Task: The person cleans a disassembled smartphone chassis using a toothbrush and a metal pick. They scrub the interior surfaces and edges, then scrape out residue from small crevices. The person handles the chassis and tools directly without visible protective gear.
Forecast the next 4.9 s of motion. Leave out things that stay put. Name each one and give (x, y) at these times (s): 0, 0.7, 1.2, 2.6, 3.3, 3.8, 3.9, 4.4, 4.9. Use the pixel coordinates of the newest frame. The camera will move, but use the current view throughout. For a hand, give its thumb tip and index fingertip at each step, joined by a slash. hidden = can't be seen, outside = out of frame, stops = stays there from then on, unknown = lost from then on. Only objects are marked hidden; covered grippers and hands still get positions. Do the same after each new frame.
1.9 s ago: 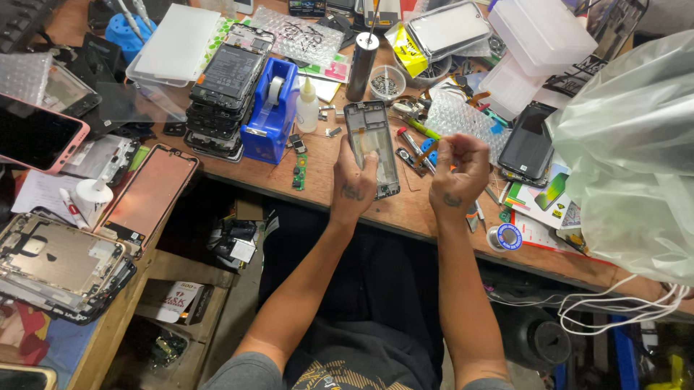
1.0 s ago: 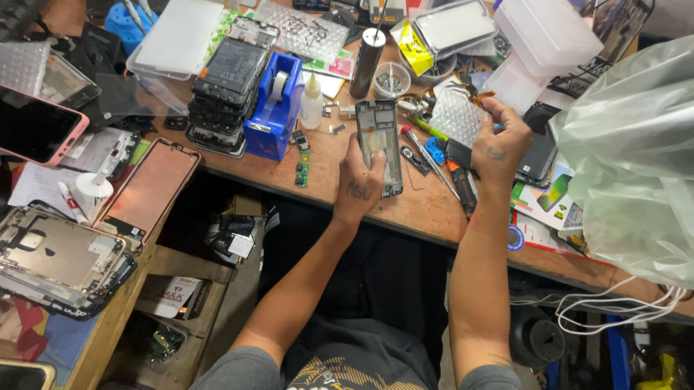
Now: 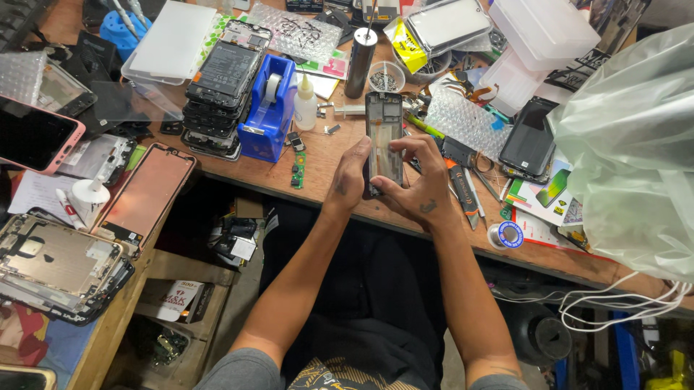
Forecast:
smartphone chassis frame: (385, 141) (373, 141) (368, 141) (378, 142) (398, 155) (401, 160) (402, 161) (401, 164) (400, 172)
phone display panel with ribbon cable: hidden hidden (366, 136) (378, 140) (398, 154) (403, 159) (403, 160) (402, 163) (401, 171)
orange and black opener tool: (462, 191) (462, 191) hidden (438, 170) (496, 119) (489, 103) (487, 102) (483, 103) (464, 105)
left hand: (363, 138)/(385, 144) (367, 140)/(378, 127) (373, 143)/(368, 129) (371, 140)/(363, 121) (383, 149)/(385, 130) (387, 153)/(390, 133) (388, 153)/(389, 134) (387, 155)/(391, 136) (389, 159)/(393, 141)
right hand: (370, 180)/(394, 143) (407, 160)/(407, 147) (448, 154)/(447, 147) (426, 171)/(437, 167) (451, 112)/(457, 101) (447, 114)/(451, 106) (446, 116)/(451, 108) (443, 116)/(447, 110) (444, 122)/(440, 114)

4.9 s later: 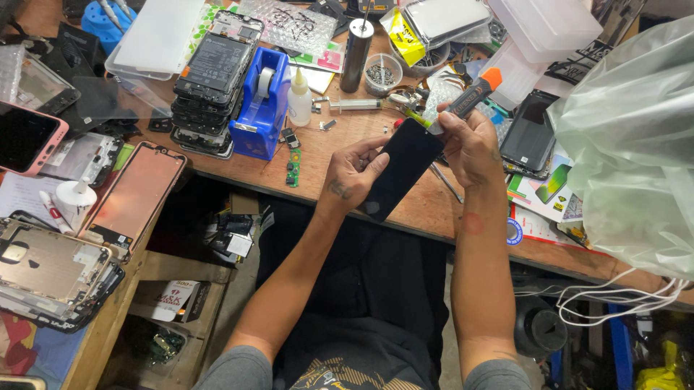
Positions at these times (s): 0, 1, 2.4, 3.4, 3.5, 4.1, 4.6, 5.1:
smartphone chassis frame: (400, 169) (394, 148) (393, 135) (390, 136) (390, 136) (387, 141) (385, 149) (388, 153)
phone display panel with ribbon cable: (401, 168) (396, 145) (393, 135) (392, 134) (392, 134) (389, 139) (386, 147) (389, 151)
orange and black opener tool: (468, 100) (464, 120) (490, 120) (487, 154) (484, 153) (463, 174) (477, 165) (502, 124)
left hand: (389, 156)/(393, 137) (412, 167)/(392, 117) (419, 156)/(384, 109) (420, 149)/(378, 102) (420, 150)/(378, 103) (414, 151)/(373, 103) (410, 156)/(370, 114) (414, 166)/(376, 118)
right hand: (447, 117)/(442, 108) (436, 126)/(436, 123) (460, 122)/(457, 112) (448, 140)/(450, 130) (444, 140)/(447, 130) (419, 149)/(437, 136) (422, 147)/(434, 136) (438, 135)/(442, 129)

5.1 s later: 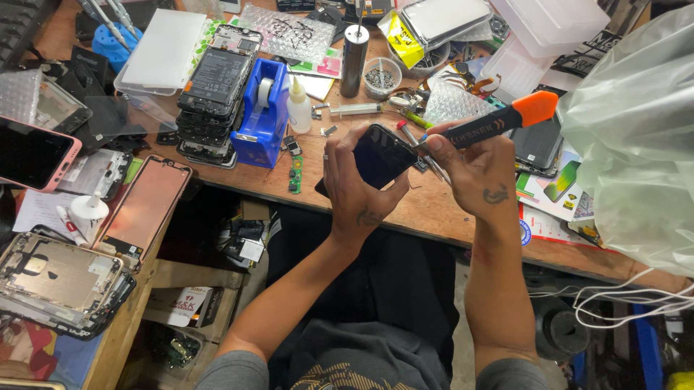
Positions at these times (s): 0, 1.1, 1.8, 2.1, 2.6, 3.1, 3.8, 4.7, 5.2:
smartphone chassis frame: (378, 158) (376, 159) (380, 136) (383, 131) (378, 144) (394, 159) (359, 164) stops
phone display panel with ribbon cable: (380, 157) (373, 160) (365, 155) (358, 151) (335, 166) (311, 173) (340, 161) (344, 146) (340, 141)
orange and black opener tool: (490, 125) (473, 144) (463, 152) (458, 149) (473, 144) (482, 150) (450, 145) (409, 155) (388, 160)
left hand: (405, 170)/(363, 125) (404, 171)/(357, 124) (399, 168)/(352, 127) (389, 165)/(342, 118) (363, 183)/(330, 129) (339, 189)/(306, 136) (359, 162)/(350, 131) (347, 160)/(375, 154) (343, 152)/(378, 155)
right hand: (426, 139)/(431, 132) (416, 161)/(417, 147) (406, 154)/(410, 143) (409, 148)/(409, 134) (427, 135)/(431, 128) (444, 138)/(445, 134) (420, 141)/(402, 137) (363, 165)/(373, 156) (370, 188)/(373, 187)

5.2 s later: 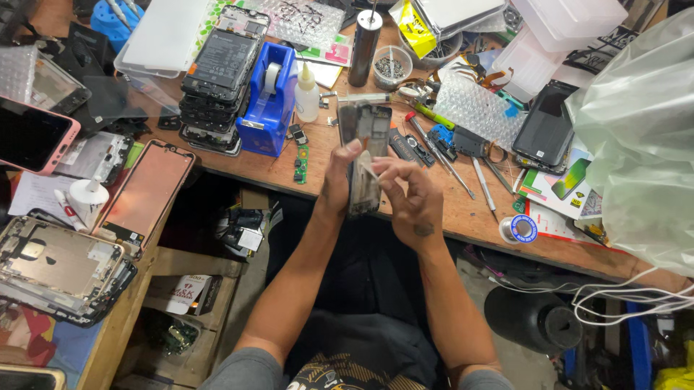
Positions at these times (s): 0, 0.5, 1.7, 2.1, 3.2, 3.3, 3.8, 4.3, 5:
smartphone chassis frame: (370, 154) (378, 161) (374, 164) (373, 167) (366, 168) (370, 175) (350, 167) (381, 158) (327, 170)
phone display panel with ribbon cable: (348, 130) (360, 136) (357, 144) (357, 153) (337, 154) (342, 155) (317, 153) (331, 163) (307, 177)
left hand: (352, 141)/(387, 146) (369, 147)/(393, 162) (372, 144)/(392, 150) (385, 155)/(377, 126) (352, 159)/(373, 149) (354, 167)/(374, 147) (326, 150)/(356, 137) (338, 161)/(350, 129) (292, 169)/(339, 153)
right hand: (379, 180)/(382, 179) (397, 171)/(398, 172) (491, 320)/(500, 287) (399, 242)/(417, 187) (379, 192)/(395, 155) (381, 179)/(395, 146) (410, 198)/(417, 194) (382, 214)/(406, 157) (422, 210)/(363, 187)

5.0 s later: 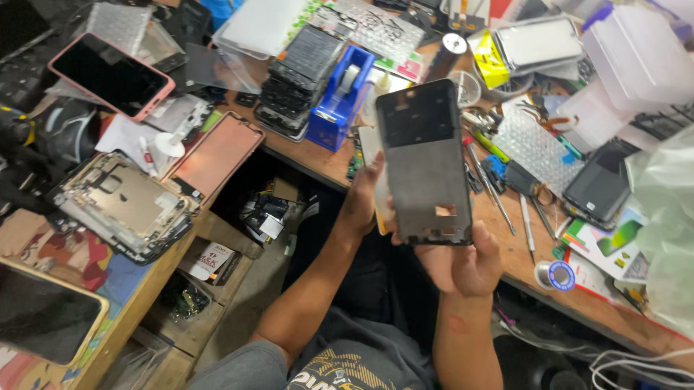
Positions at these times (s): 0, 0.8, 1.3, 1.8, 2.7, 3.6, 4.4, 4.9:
smartphone chassis frame: (425, 165) (430, 161) (455, 169) (466, 160) (466, 160) (466, 160) (444, 165) (441, 165)
phone display panel with ribbon cable: (374, 173) (391, 175) (372, 181) (401, 188) hidden hidden hidden hidden
silver craft knife: (527, 225) (527, 225) (527, 225) (527, 225) (527, 225) (527, 225) (536, 206) (521, 214)
left hand: (363, 162)/(410, 159) (386, 153)/(416, 146) (366, 157)/(400, 145) (400, 168)/(429, 150) (427, 181)/(441, 168) (429, 222)/(437, 195) (438, 215)/(436, 194) (439, 216)/(438, 194)
right hand: (488, 230)/(432, 194) (502, 221)/(450, 178) (490, 194)/(461, 187) (488, 213)/(494, 198) (540, 275)/(545, 272) (500, 326)/(496, 316) (527, 210)/(531, 195) (551, 218)/(558, 211)

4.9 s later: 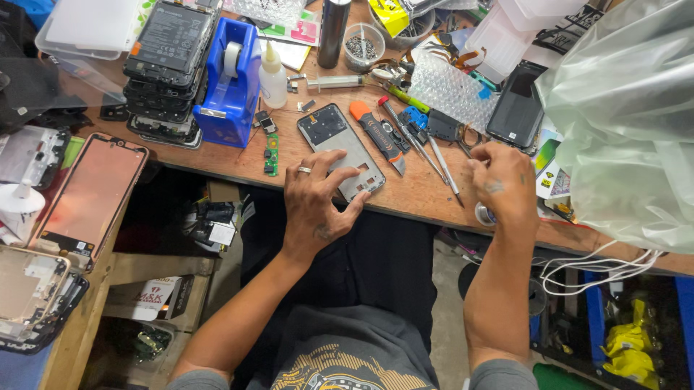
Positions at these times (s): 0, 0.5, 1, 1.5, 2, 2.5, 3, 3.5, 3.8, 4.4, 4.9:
smartphone chassis frame: (340, 153) (335, 156) (333, 157) (330, 162) stops
thin metal pick: (466, 151) (465, 148) (426, 197) (414, 214) (408, 221) (408, 222) (409, 223) (408, 223) (407, 223) (389, 207) (404, 222)
left hand: (365, 196)/(356, 173) (367, 203)/(356, 174) (358, 185)/(351, 156) (360, 180)/(350, 150) stops
right hand: (474, 158)/(479, 149) (473, 154)/(482, 149) (421, 193)/(423, 188) (396, 198)/(407, 202) (392, 198)/(405, 210) (392, 198)/(404, 210) (392, 197)/(405, 211) (392, 197)/(405, 211) (390, 198)/(403, 212) (376, 183)/(383, 191) (388, 198)/(402, 209)

